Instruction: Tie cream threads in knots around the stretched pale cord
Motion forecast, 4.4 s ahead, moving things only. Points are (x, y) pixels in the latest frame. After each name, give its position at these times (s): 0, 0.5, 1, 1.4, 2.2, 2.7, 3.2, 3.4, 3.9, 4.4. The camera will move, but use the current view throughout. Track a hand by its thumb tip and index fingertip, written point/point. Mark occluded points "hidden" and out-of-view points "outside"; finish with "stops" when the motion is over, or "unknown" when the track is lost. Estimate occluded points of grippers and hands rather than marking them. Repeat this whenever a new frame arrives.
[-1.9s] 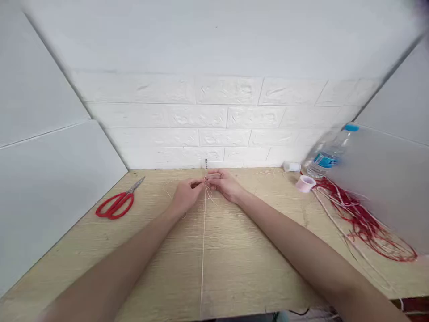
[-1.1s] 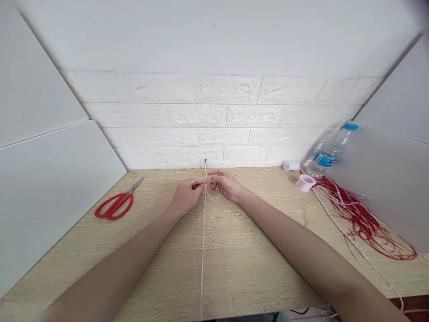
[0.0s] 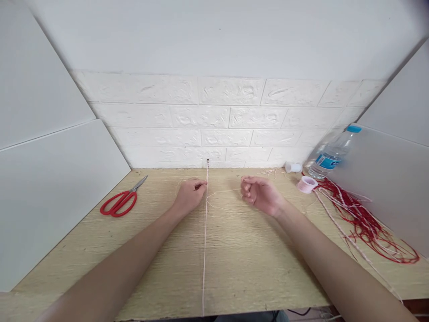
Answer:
left hand: (205, 185)/(210, 185) (204, 185)/(208, 184) (236, 207)/(240, 210) (210, 185)/(211, 194) (196, 170)/(202, 171) (229, 207)/(227, 220) (213, 194)/(212, 202) (224, 206)/(221, 216) (220, 204)/(216, 211) (216, 203)/(212, 209)
right hand: (247, 183)/(245, 181) (276, 165)/(271, 162) (241, 192)/(230, 191) (243, 182)/(239, 176) (236, 195)/(236, 199) (228, 207)/(220, 190) (234, 200)/(227, 197) (223, 206)/(219, 191) (221, 201)/(223, 210) (221, 205)/(221, 203)

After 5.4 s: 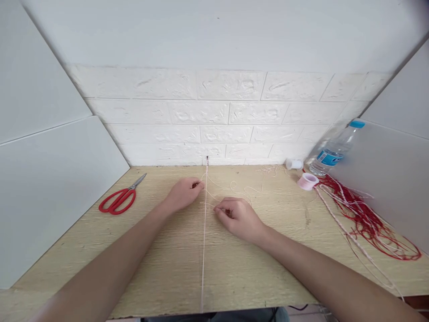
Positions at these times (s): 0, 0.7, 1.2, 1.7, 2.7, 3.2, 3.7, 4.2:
thin cream thread: (211, 196) (212, 196) (211, 197) (210, 200) (202, 198) (202, 195) (199, 195) (204, 193)
left hand: (205, 184)/(199, 194) (206, 190)/(203, 194) (209, 199)/(206, 199) (211, 202)/(208, 203) (194, 178)/(188, 182) (194, 176)/(186, 186) (190, 170)/(182, 179) (186, 178)/(185, 175)
right hand: (220, 211)/(225, 223) (225, 203)/(235, 215) (221, 208)/(215, 211) (218, 212)/(211, 212) (219, 212)/(212, 213) (219, 212)/(215, 217) (220, 214)/(207, 200) (221, 207)/(222, 203)

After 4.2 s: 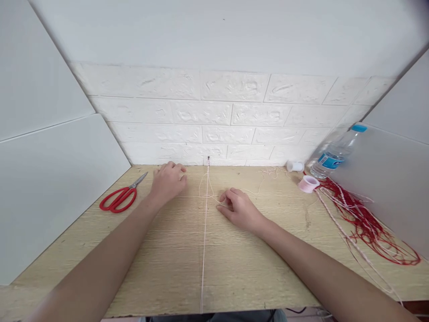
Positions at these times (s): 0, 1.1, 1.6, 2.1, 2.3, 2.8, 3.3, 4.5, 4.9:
thin cream thread: (204, 193) (207, 197) (208, 191) (207, 187) (207, 186) (207, 187) (207, 186) (207, 178) (207, 177)
left hand: (187, 177)/(186, 175) (199, 200)/(198, 200) (182, 189)/(179, 192) (188, 181)/(193, 171) (202, 188)/(206, 176) (204, 188)/(205, 187) (204, 187)/(201, 193) (201, 181)/(204, 172) (205, 180)/(206, 179)
right hand: (221, 207)/(222, 204) (221, 215)/(226, 216) (232, 202)/(235, 204) (233, 191)/(232, 185) (218, 196)/(218, 180) (214, 190)/(211, 183) (213, 188)/(214, 191) (214, 179)/(212, 168) (211, 179)/(211, 172)

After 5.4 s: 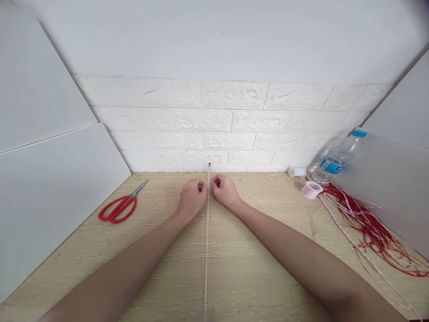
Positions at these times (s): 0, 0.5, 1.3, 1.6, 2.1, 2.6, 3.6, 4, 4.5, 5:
thin cream thread: (208, 183) (208, 185) (209, 186) (209, 185) (210, 185) (210, 186) (220, 191) (222, 197) (228, 193) (224, 199)
left hand: (205, 185)/(205, 190) (206, 185)/(202, 195) (205, 186)/(203, 196) (206, 186)/(202, 198) (211, 194)/(208, 202) (210, 190)/(209, 199) (215, 192)/(218, 188) (217, 193)/(220, 192) (208, 184)/(208, 192) (210, 189)/(208, 196)
right hand: (214, 183)/(212, 185) (212, 182)/(215, 190) (213, 183)/(214, 189) (214, 182)/(215, 184) (209, 182)/(216, 192) (213, 186)/(212, 187) (230, 194)/(226, 195) (235, 200)/(229, 203) (254, 177)/(253, 173) (239, 189)/(239, 200)

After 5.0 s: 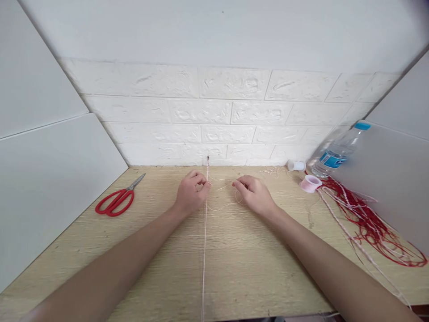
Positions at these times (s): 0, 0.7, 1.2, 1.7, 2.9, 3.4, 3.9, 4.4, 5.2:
thin cream thread: (221, 192) (227, 195) (228, 195) (225, 191) (215, 190) (211, 198) (210, 197) (210, 196) (209, 194)
left hand: (208, 183)/(206, 190) (208, 183)/(205, 190) (208, 183)/(205, 190) (207, 181)/(204, 189) (204, 184)/(204, 188) (202, 182)/(203, 191) (205, 184)/(206, 187) (204, 191)/(211, 190) (209, 192)/(207, 195)
right hand: (237, 183)/(237, 193) (263, 181)/(267, 185) (265, 183)/(268, 187) (256, 165)/(256, 162) (225, 193)/(225, 193) (218, 208)/(220, 213) (217, 206)/(220, 215) (217, 206)/(211, 207) (217, 206)/(209, 202)

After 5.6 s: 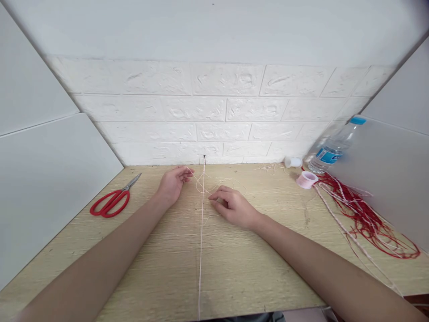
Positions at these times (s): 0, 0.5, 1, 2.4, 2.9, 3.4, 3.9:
thin cream thread: (200, 185) (200, 184) (206, 188) (204, 193) stops
left hand: (187, 168)/(188, 171) (184, 169)/(183, 171) (198, 190)/(203, 179) (199, 188)/(203, 182) (205, 188)/(203, 185) stops

